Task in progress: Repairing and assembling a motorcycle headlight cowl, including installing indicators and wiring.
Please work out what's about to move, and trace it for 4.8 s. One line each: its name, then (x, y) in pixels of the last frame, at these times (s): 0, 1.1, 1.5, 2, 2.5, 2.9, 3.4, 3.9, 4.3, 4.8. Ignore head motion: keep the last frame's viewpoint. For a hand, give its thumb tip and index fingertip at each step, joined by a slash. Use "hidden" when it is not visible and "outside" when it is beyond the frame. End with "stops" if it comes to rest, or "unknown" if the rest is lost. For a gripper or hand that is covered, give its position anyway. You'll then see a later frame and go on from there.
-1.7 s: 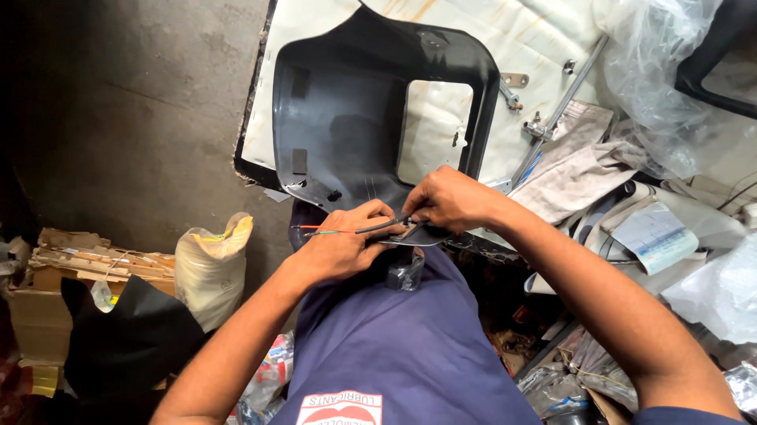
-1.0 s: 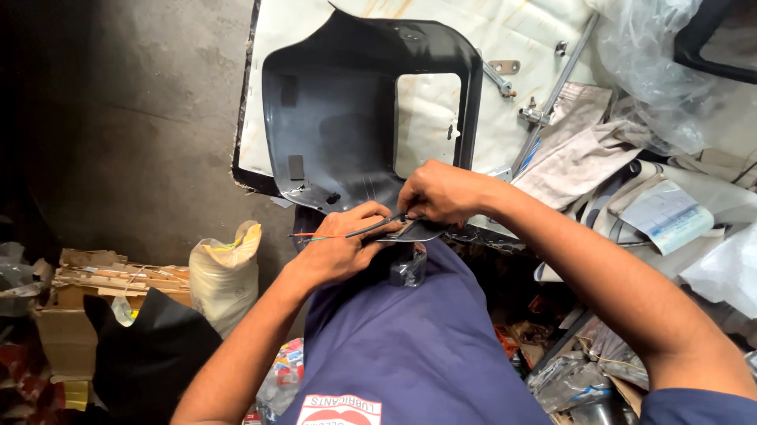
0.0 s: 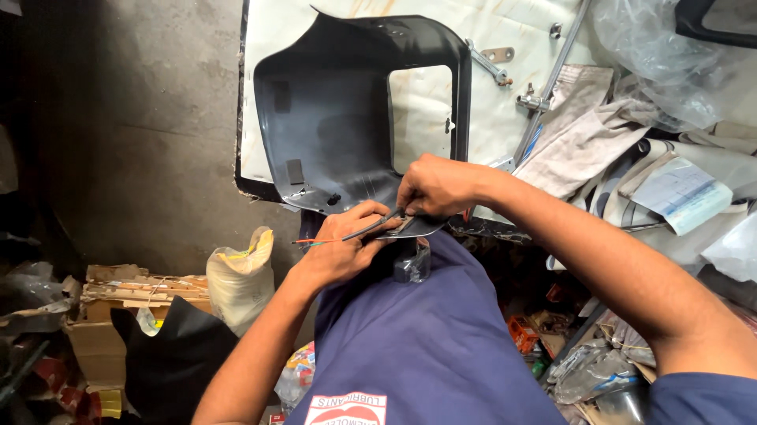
black plastic headlight cowl: (352, 118) (356, 119) (356, 117) (356, 116) (355, 120) (360, 122) (360, 123) (374, 71) (365, 50) (350, 21)
small flat metal bracket plate: (498, 54) (498, 54) (498, 54) (498, 54) (498, 54) (498, 54) (498, 54) (498, 54) (498, 72) (528, 42)
left hand: (390, 241)/(399, 221) (392, 242)/(404, 222) (393, 239)/(403, 222) (384, 235)/(398, 219) (389, 233)/(398, 226) (388, 234)/(394, 225) (381, 230)/(389, 222) (385, 178)/(388, 169) (267, 115)/(269, 113) (228, 22)/(238, 23)
right hand: (415, 211)/(401, 208) (403, 197)/(421, 200) (419, 211)/(408, 208) (411, 212)/(417, 206) (415, 220)/(418, 213) (409, 215)/(411, 214) (397, 205)/(407, 202) (462, 194)/(460, 183) (488, 88)/(493, 72) (510, 60)/(519, 52)

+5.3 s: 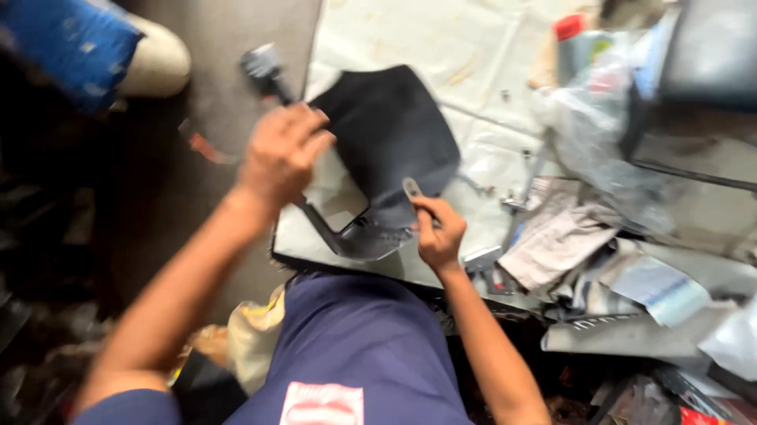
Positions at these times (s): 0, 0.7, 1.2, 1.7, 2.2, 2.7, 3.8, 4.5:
black plastic headlight cowl: (378, 156) (401, 175) (389, 173) (384, 175) (394, 182) (388, 186) (359, 177) (378, 230)
small flat metal bracket plate: (413, 191) (372, 253) (368, 254) (365, 258) (403, 251) (395, 248) hidden hidden
plastic-wrapped orange indicator with black stalk and wire: hidden hidden hidden hidden (618, 10) (618, 10) (593, 164) outside
left hand: (314, 155)/(321, 141) (351, 250)/(368, 249) (364, 256)/(367, 256) (361, 258)/(362, 261) (367, 267)/(364, 244) (358, 271)/(370, 256) (353, 225)/(347, 223) (351, 251)/(359, 248)
right hand: (422, 205)/(414, 199) (392, 264)/(391, 255) (385, 278)/(380, 263) (394, 275)/(381, 262) (407, 267)/(393, 253) (492, 144)/(506, 124) (624, 201)/(607, 147) outside/(423, 406)

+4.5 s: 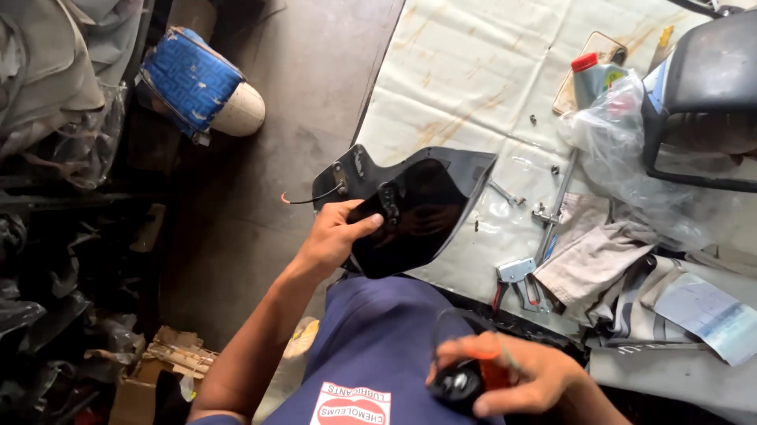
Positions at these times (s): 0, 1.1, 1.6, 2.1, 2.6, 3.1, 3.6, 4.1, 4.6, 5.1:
black plastic headlight cowl: (405, 203) (418, 211) (413, 206) (406, 203) (404, 204) (404, 203) stops
plastic-wrapped orange indicator with black stalk and wire: (471, 375) (479, 363) (508, 282) (542, 266) (448, 271) (465, 249) hidden hidden hidden hidden
left hand: (380, 219)/(388, 220) (418, 237)/(416, 242) (415, 236)/(414, 240) (410, 236)/(409, 237) (410, 243)/(411, 236) (414, 248)/(417, 238) (415, 250)/(420, 229) (416, 254)/(420, 232) (418, 252)/(421, 242) (419, 256)/(422, 235)
right hand: (482, 409)/(438, 352) (428, 403)/(411, 410) (516, 276)/(502, 258) (543, 288)/(553, 278) (464, 292)/(462, 287) (449, 261)/(446, 252) (437, 254)/(438, 246) (432, 254)/(430, 245) (430, 259)/(442, 248) (439, 263)/(439, 255)

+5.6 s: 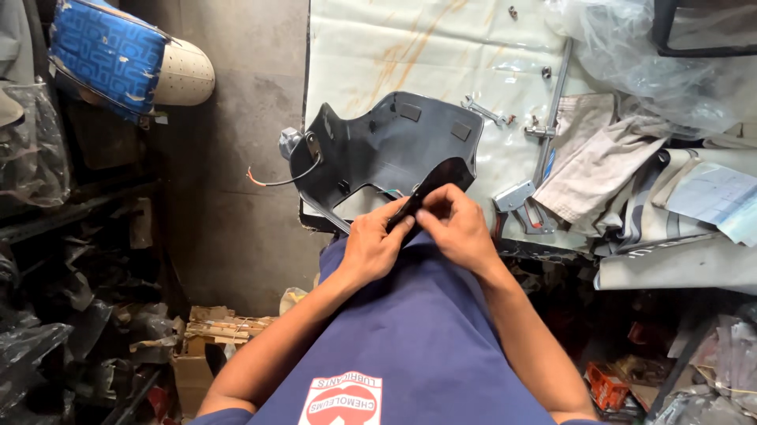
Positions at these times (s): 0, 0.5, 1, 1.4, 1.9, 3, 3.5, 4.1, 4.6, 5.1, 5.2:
black plastic headlight cowl: (386, 159) (389, 162) (389, 164) (384, 162) (389, 157) (395, 153) (397, 152) (404, 156) stops
plastic-wrapped orange indicator with black stalk and wire: hidden (445, 217) (487, 242) (492, 284) (473, 258) stops
left hand: (410, 220)/(412, 199) (406, 216)/(408, 200) (405, 216)/(408, 198) (402, 218)/(405, 198) (409, 223)/(412, 204) (408, 226)/(413, 205) (409, 227)/(414, 204) (411, 226)/(413, 205) (409, 227)/(411, 207) (404, 227)/(404, 209) (406, 229)/(406, 213)
right hand: (422, 214)/(427, 207) (444, 236)/(464, 198) (478, 263)/(483, 226) (496, 270)/(468, 265) (464, 260)/(464, 224) (466, 264)/(469, 233) (464, 258)/(464, 230) (467, 254)/(472, 229) (465, 253)/(468, 223) (462, 254)/(453, 221) (465, 252)/(461, 223)

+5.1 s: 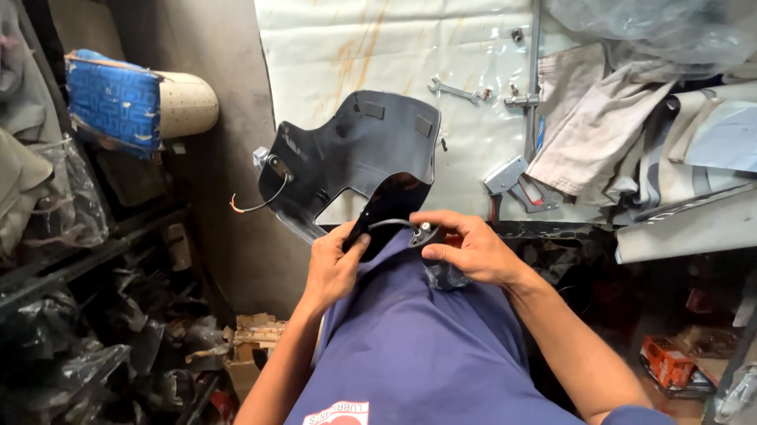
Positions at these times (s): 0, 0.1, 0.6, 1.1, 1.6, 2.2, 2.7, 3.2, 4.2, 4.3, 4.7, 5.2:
black plastic headlight cowl: (352, 165) (352, 167) (359, 169) (358, 175) stops
plastic-wrapped orange indicator with black stalk and wire: (439, 256) (441, 256) (449, 251) (447, 255) stops
left hand: (364, 235)/(365, 217) (366, 236)/(367, 220) (372, 250)/(372, 233) (371, 259)/(370, 242) (372, 263)/(372, 244) (372, 264)/(371, 247) (372, 265)/(372, 245) (373, 265)/(373, 247) (377, 266)/(376, 247) stops
right hand: (424, 253)/(413, 221) (426, 251)/(420, 223) (435, 249)/(423, 214) (436, 256)/(416, 224) (438, 257)/(425, 224) (434, 241)/(423, 245) (429, 234)/(420, 239) (432, 233)/(424, 234) (434, 216)/(426, 228) (433, 218)/(425, 228) (434, 228)/(424, 236) (439, 232)/(423, 239)

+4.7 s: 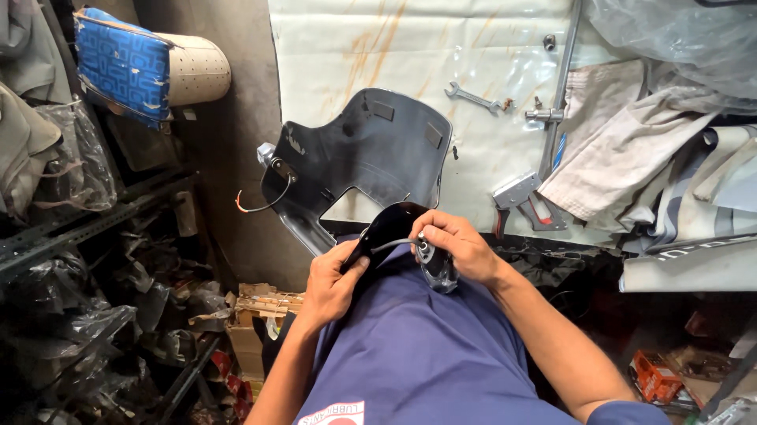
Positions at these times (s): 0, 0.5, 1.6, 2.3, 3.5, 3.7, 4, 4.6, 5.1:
black plastic headlight cowl: (360, 169) (360, 169) (350, 166) (321, 164) (307, 168) stops
plastic-wrapped orange indicator with black stalk and wire: (435, 264) (437, 264) (444, 247) (411, 328) (386, 284) (384, 283) (378, 283) (381, 265) (380, 272)
left hand: (365, 260)/(369, 240) (366, 259)/(370, 239) (362, 247)/(364, 228) (335, 226)/(341, 208) (327, 232)/(338, 211) (326, 233)/(338, 212) (329, 238)/(340, 213) (332, 248)/(344, 220) (331, 248)/(342, 217)
right hand: (426, 231)/(416, 238) (430, 236)/(414, 241) (450, 212)/(437, 223) (400, 268)/(383, 289) (369, 213)/(355, 242) (390, 228)/(363, 254) (372, 302)/(384, 262) (377, 277)/(388, 250) (378, 279)/(389, 259)

